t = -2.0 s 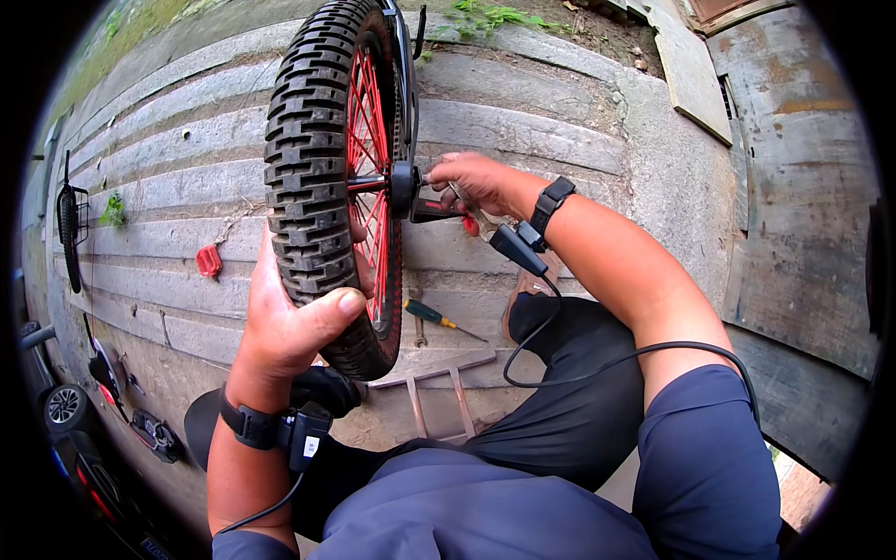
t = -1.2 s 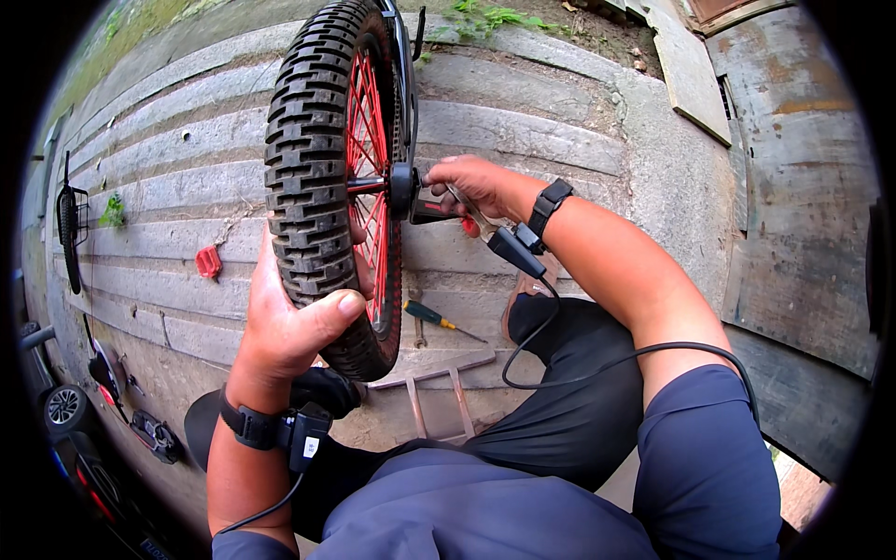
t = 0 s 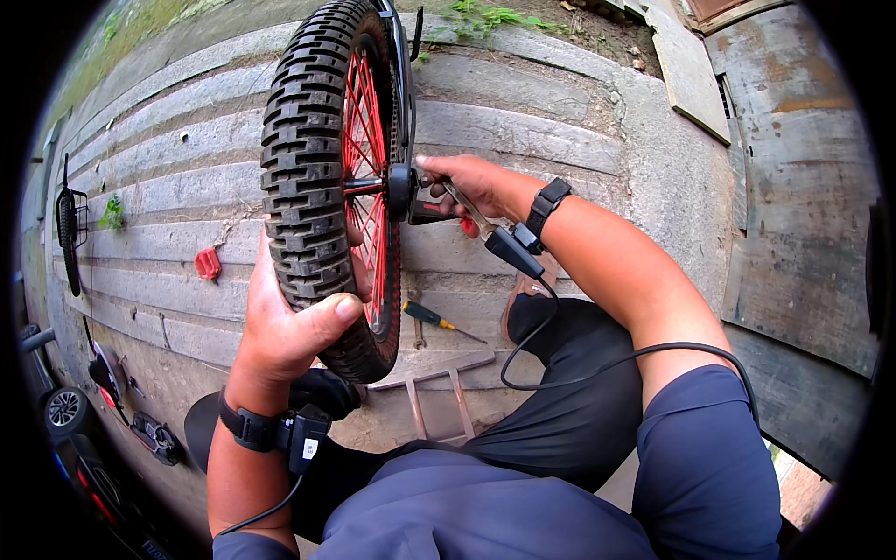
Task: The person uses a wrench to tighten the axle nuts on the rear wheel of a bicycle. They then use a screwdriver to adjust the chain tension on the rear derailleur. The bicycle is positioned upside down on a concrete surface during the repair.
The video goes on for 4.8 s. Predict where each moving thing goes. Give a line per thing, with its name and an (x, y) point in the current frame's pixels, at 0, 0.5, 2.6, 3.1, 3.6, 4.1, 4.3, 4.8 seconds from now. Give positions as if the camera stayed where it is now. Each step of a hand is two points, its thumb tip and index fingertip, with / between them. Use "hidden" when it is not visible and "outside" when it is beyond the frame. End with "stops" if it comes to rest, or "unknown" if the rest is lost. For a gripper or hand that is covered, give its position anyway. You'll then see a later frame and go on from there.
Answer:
black bicycle with red spokes: (343, 178) hidden (344, 175) (342, 176) (345, 172) (365, 156) stops
steel open-ended wrench: (466, 206) (468, 210) (470, 204) (463, 209) (467, 213) (458, 211) (499, 212) hidden
right hand: (422, 162)/(427, 188) (422, 173)/(430, 195) (425, 159)/(426, 185) (421, 171)/(428, 199) (419, 172)/(424, 196) (424, 179)/(421, 195) (458, 181)/(450, 182) (558, 215)/(551, 212)

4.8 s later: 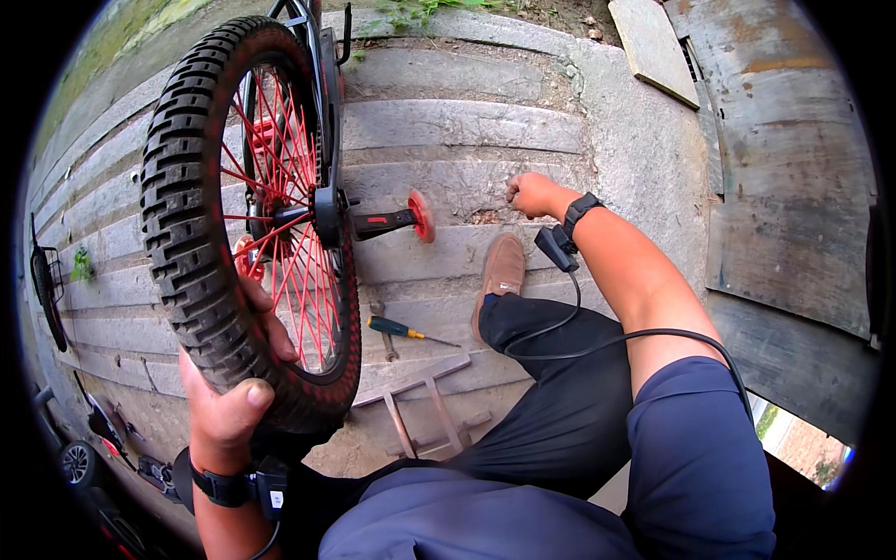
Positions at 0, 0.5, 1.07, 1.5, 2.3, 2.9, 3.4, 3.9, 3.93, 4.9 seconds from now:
black bicycle with red spokes: (266, 196) (273, 190) (252, 213) (250, 214) (249, 213) (248, 212) (257, 204) (253, 218) (248, 226) (176, 354)
steel open-ended wrench: hidden hidden hidden hidden hidden hidden hidden (594, 85) (576, 67) (140, 370)
red training wheel with black bracket: (395, 220) (395, 220) (395, 220) (369, 225) (387, 214) (523, 159) (514, 143) stops
left hand: (263, 392)/(244, 279) (263, 392)/(251, 288) (272, 392)/(251, 279) (277, 389)/(253, 276) (279, 389)/(252, 279) (280, 389)/(254, 280) (272, 392)/(252, 280) (287, 372)/(254, 267) (289, 369)/(255, 263) (177, 409)/(192, 341)
right hand: (517, 205)/(510, 202) (540, 183)/(533, 176) (377, 220)/(366, 176) (356, 228)/(361, 198) (381, 201)/(384, 198) (530, 142)/(532, 135) (591, 161)/(593, 151) (562, 14)/(542, 5) (554, 4)/outside (131, 442)/(72, 284)

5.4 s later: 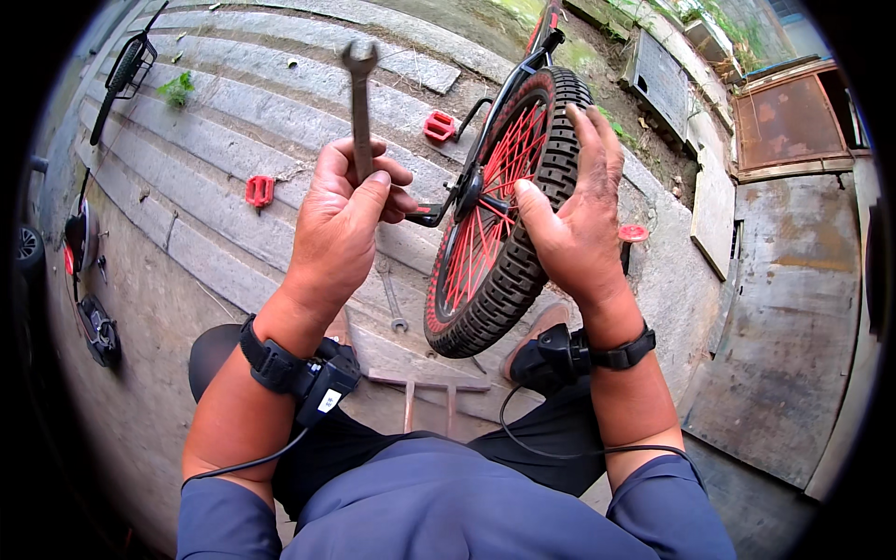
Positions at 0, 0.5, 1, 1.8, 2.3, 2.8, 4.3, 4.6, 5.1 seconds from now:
steel open-ended wrench: (363, 137) (394, 189) (421, 222) (435, 219) (438, 219) (435, 219) (407, 193) (408, 200) (403, 200)
left hand: (382, 167)/(387, 147) (394, 197)/(400, 213) (416, 233)/(419, 235) (429, 229)/(436, 226) (437, 231)/(441, 230) (433, 229)/(436, 230) (400, 170)/(410, 175) (398, 171)/(408, 178) (402, 184)/(405, 184)
right hand: (527, 182)/(576, 109) (529, 175)/(566, 117) (535, 183)/(562, 123) stops

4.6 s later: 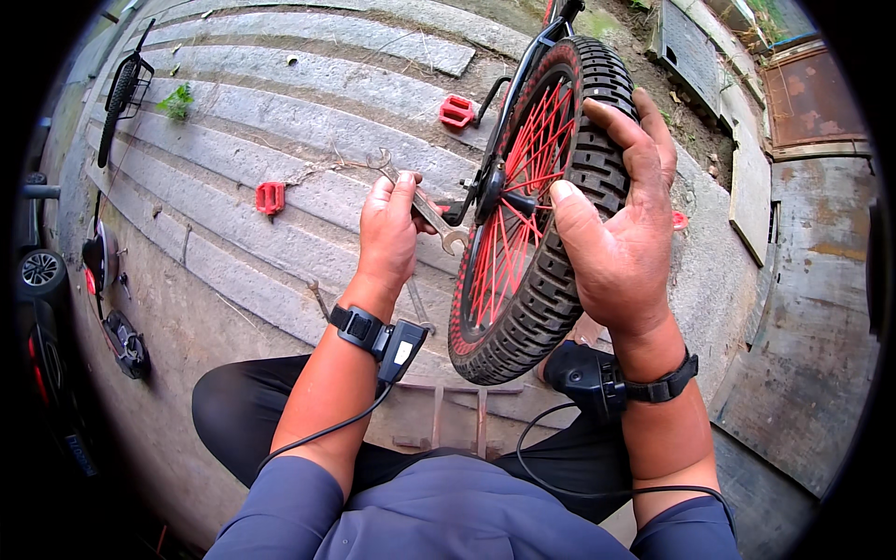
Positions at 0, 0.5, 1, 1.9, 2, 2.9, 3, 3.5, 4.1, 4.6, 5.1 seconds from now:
black bicycle with red spokes: (536, 185) (535, 183) (536, 184) (540, 183) (544, 183) (553, 176) (554, 173) (541, 140) (547, 124) (549, 127) (559, 163)
steel open-ended wrench: (421, 204) (418, 203) (424, 188) (442, 233) (443, 234) (478, 145) (482, 134) (480, 149) (464, 177) (444, 196) (440, 217)
left hand: (407, 173)/(420, 179) (414, 185)/(418, 184) (427, 184)/(425, 170) (465, 209)/(466, 210) (467, 206)/(466, 206) (496, 121)/(484, 134) (501, 111)/(490, 125) (511, 98)/(492, 122) (490, 127)/(480, 144) (436, 183)/(445, 183) (416, 230)/(421, 224)
right hand: (568, 193)/(595, 115) (569, 193)/(595, 113) (570, 192)/(595, 112) (571, 193)/(596, 113) (571, 194)/(596, 111) (570, 214)/(588, 124) (573, 217)/(593, 126) (561, 239)/(605, 135) (557, 244)/(612, 142) (565, 237)/(613, 135) (569, 213)/(587, 129)

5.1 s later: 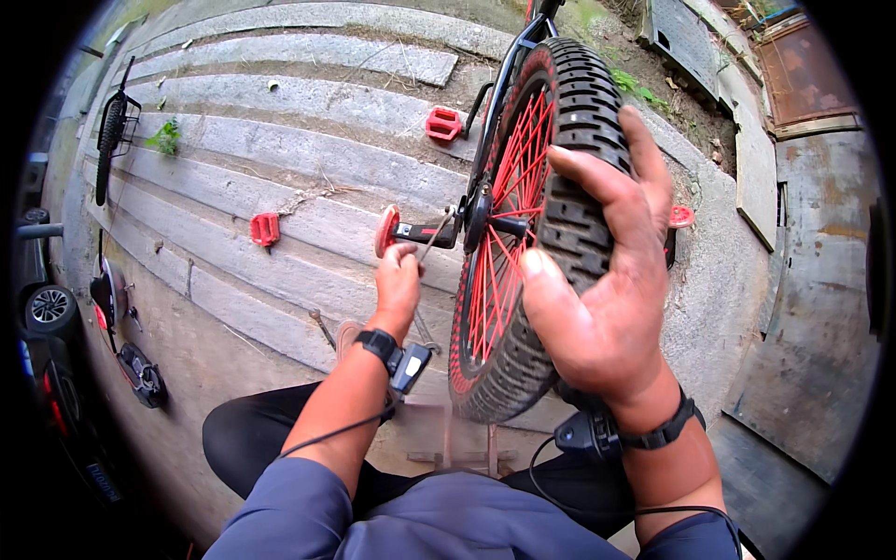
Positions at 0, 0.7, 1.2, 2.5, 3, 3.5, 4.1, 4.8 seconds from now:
black bicycle with red spokes: (532, 203) (546, 219) (552, 217) (568, 171) (568, 172) (569, 173) (569, 172) hidden
steel open-ended wrench: (434, 237) (444, 175) (408, 243) stops
left hand: (411, 253)/(416, 245) (447, 146)/(442, 148) (443, 203)/(441, 202) (438, 198)/(439, 206) (438, 197)/(435, 204) (437, 196)/(435, 203) (437, 202)/(437, 203) (437, 198)/(434, 190)
right hand: (547, 258)/(563, 159) (531, 236)/(553, 154) (528, 232)/(551, 148) (515, 248)/(538, 155) unknown

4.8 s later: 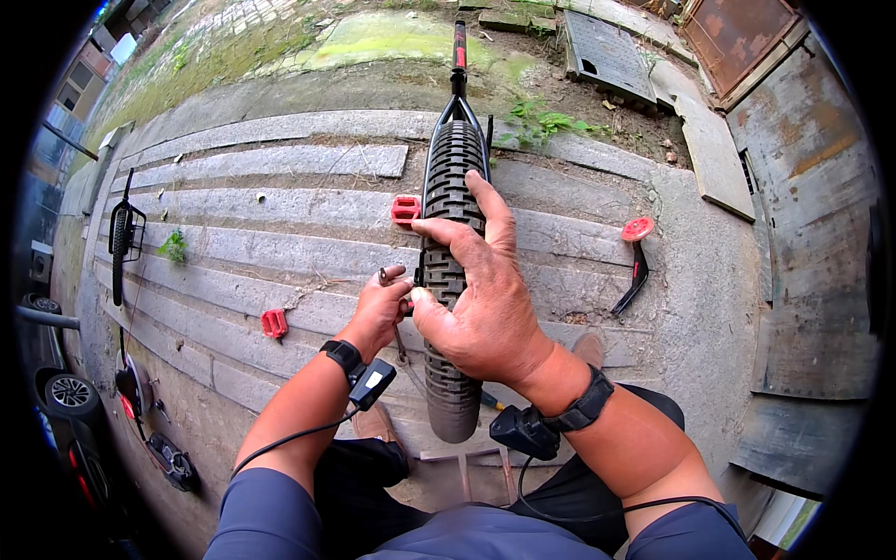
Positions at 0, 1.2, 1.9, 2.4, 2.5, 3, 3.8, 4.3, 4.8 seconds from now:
black bicycle with red spokes: hidden (450, 235) (441, 266) stops

